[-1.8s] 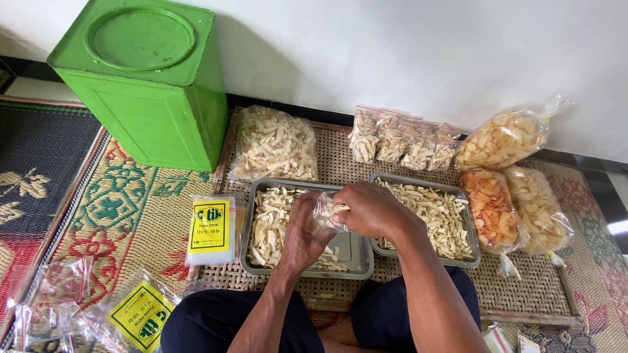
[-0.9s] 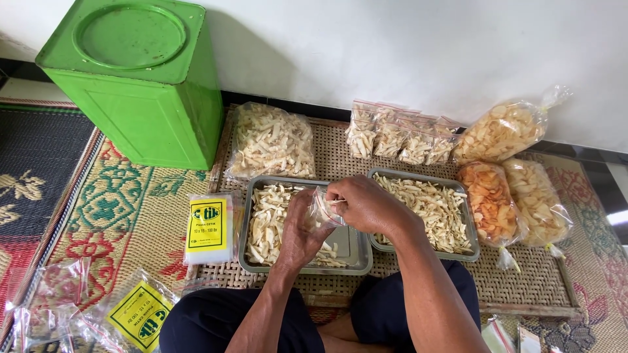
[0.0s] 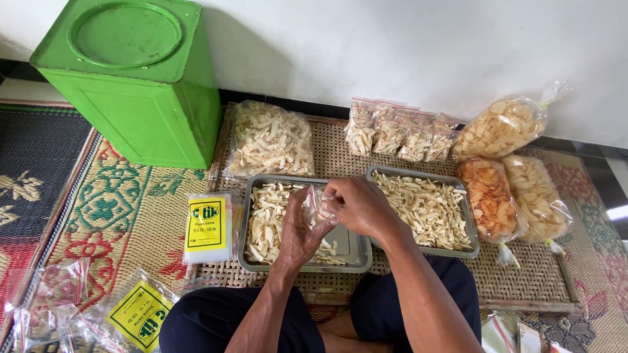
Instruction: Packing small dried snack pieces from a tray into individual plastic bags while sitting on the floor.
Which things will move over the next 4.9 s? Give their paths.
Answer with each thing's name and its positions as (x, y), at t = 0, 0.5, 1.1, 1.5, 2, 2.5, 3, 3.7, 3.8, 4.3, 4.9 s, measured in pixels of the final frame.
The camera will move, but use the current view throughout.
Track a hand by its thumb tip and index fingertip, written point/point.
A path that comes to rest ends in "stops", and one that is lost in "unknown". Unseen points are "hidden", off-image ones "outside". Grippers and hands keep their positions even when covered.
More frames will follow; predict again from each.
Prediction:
small clear zip bag of snack pieces: (318, 207) (318, 201) (257, 182) (259, 183) (270, 185) (279, 192) (286, 189) (299, 193) (301, 192) (304, 194) (318, 196)
left hand: (341, 220)/(317, 189) (302, 202)/(298, 183) (244, 192)/(245, 184) (243, 193)/(245, 187) (251, 194)/(252, 191) (264, 192)/(266, 189) (270, 196)/(269, 192) (280, 197)/(275, 192) (282, 197)/(275, 193) (290, 198)/(282, 193) (304, 210)/(296, 195)
right hand: (328, 206)/(332, 207) (333, 183)/(331, 190) (267, 254)/(273, 222) (302, 234)/(303, 216) (303, 241)/(307, 215) (301, 247)/(300, 231) (310, 236)/(309, 233) (348, 193)/(345, 192) (341, 194)/(340, 193) (346, 194)/(346, 200) (348, 186)/(338, 191)

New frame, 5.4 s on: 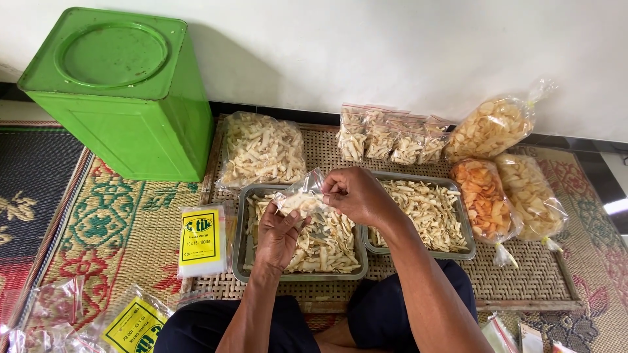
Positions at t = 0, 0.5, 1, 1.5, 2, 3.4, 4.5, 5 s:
small clear zip bag of snack pieces: (303, 198) (308, 199) (309, 200) (307, 199) (294, 193) (293, 195) (298, 211) (302, 211)
pinch of pale dried snack pieces: hidden hidden hidden hidden hidden hidden (382, 198) (342, 205)
left hand: (294, 215)/(286, 202) (287, 209)/(282, 207) (289, 210)/(283, 207) (288, 210)/(284, 205) (283, 210)/(280, 205) (281, 213)/(282, 211) (263, 203)/(283, 203) (273, 203)/(285, 206)
right hand: (329, 199)/(325, 196) (341, 181)/(335, 178) (333, 183)/(328, 179) (327, 180)/(319, 179) (309, 191)/(312, 198) (316, 262)/(323, 239) (365, 204)/(373, 188) (328, 213)/(331, 201)

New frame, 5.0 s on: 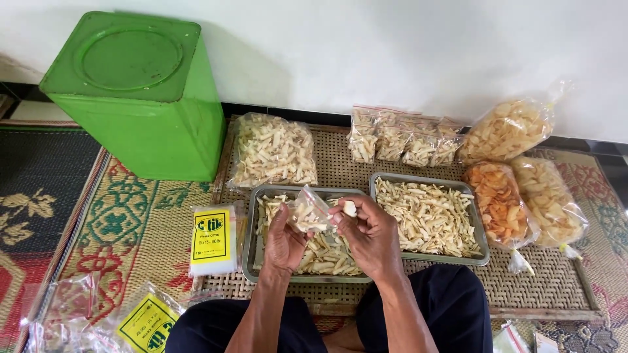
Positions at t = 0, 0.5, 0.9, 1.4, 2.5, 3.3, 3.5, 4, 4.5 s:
small clear zip bag of snack pieces: (309, 212) (309, 212) (310, 214) (312, 209) (316, 210) (309, 202) (310, 201) (307, 197) (301, 192)
pinch of pale dried snack pieces: (349, 208) (367, 198) (342, 206) (330, 193) hidden hidden hidden hidden hidden
left hand: (281, 204)/(292, 207) (285, 203)/(287, 215) (288, 205)/(290, 211) (296, 217)/(295, 201) (298, 220)/(287, 204) (292, 208)/(304, 195) (299, 217)/(302, 199) (302, 216)/(298, 204) (290, 212)/(289, 202)
right hand: (336, 215)/(339, 203) (355, 201)/(357, 190) (333, 212)/(333, 203) (330, 200)/(321, 192) (339, 201)/(331, 195) (310, 181)/(323, 192) (316, 184)/(314, 184) (333, 185)/(324, 179) (346, 223)/(341, 223)

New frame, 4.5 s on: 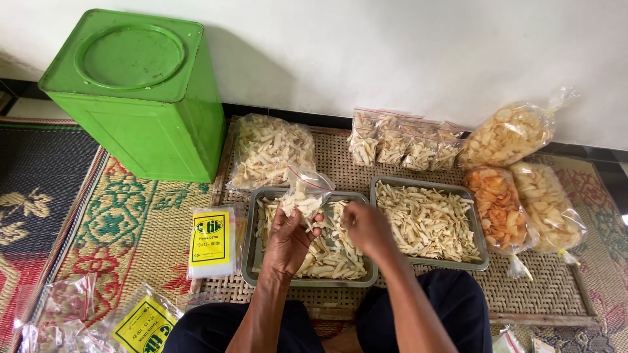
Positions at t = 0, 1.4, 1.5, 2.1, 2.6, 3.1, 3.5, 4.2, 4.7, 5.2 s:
small clear zip bag of snack pieces: (305, 194) (297, 197) (296, 197) (306, 207) (305, 205) (305, 205) (310, 206) (314, 220) stops
left hand: (294, 214)/(293, 203) (300, 220)/(287, 189) (304, 221)/(289, 191) (310, 221)/(294, 201) (314, 220)/(296, 201) (306, 214)/(301, 204) (312, 217)/(306, 204) (332, 234)/(313, 209) stops
right hand: (349, 226)/(345, 226) (342, 256)/(341, 254) (345, 250)/(344, 249) (333, 190)/(330, 181) (316, 190)/(316, 180) (334, 207)/(327, 191) (334, 220)/(322, 212) (335, 219)/(323, 213) (317, 211)/(314, 209) (313, 216)/(307, 215)

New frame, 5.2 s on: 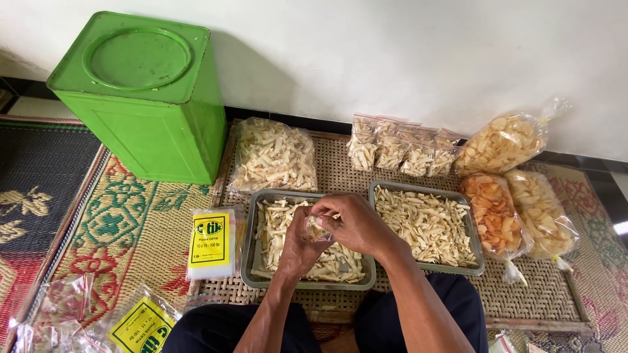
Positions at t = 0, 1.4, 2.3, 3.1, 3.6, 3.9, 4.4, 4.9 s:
small clear zip bag of snack pieces: (317, 227) (306, 220) stops
pinch of pale dried snack pieces: hidden hidden hidden (334, 258) (348, 233) (359, 202) (326, 203) (318, 208)
left hand: (336, 237)/(320, 213) (279, 208)/(295, 211) (289, 225)/(291, 202) (288, 217)/(278, 201) (290, 214)/(281, 202) stops
right hand: (320, 219)/(314, 218) (330, 217)/(324, 215) (325, 267)/(322, 257) (329, 263)/(329, 262) (344, 243)/(346, 237) (350, 211)/(353, 204) (322, 213)/(326, 207) (317, 215)/(321, 212)

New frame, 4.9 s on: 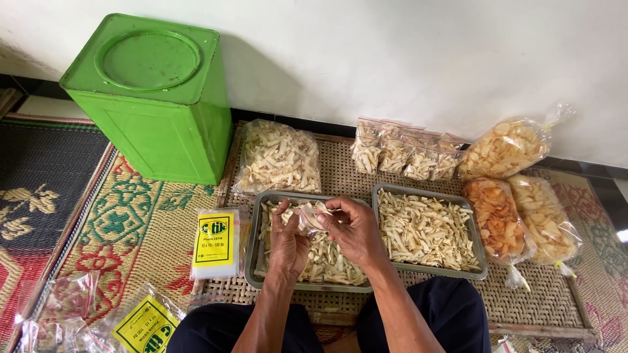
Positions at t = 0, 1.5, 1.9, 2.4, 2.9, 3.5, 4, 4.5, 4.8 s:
small clear zip bag of snack pieces: (309, 217) (319, 200) (323, 201) (320, 205) (321, 202) (315, 205) stops
pinch of pale dried snack pieces: (322, 208) (330, 171) (327, 176) hidden hidden hidden hidden hidden hidden
left hand: (296, 214)/(285, 206) (317, 219)/(302, 203) (303, 210)/(303, 210) (302, 209)/(302, 210) (321, 224)/(314, 206) stops
right hand: (321, 215)/(325, 211) (340, 175)/(335, 175) (339, 179)/(336, 175) (330, 201)/(333, 202) (326, 186)/(331, 193) (333, 204)/(329, 197) (336, 198)/(331, 196) (335, 203)/(330, 199) (332, 213)/(321, 203)

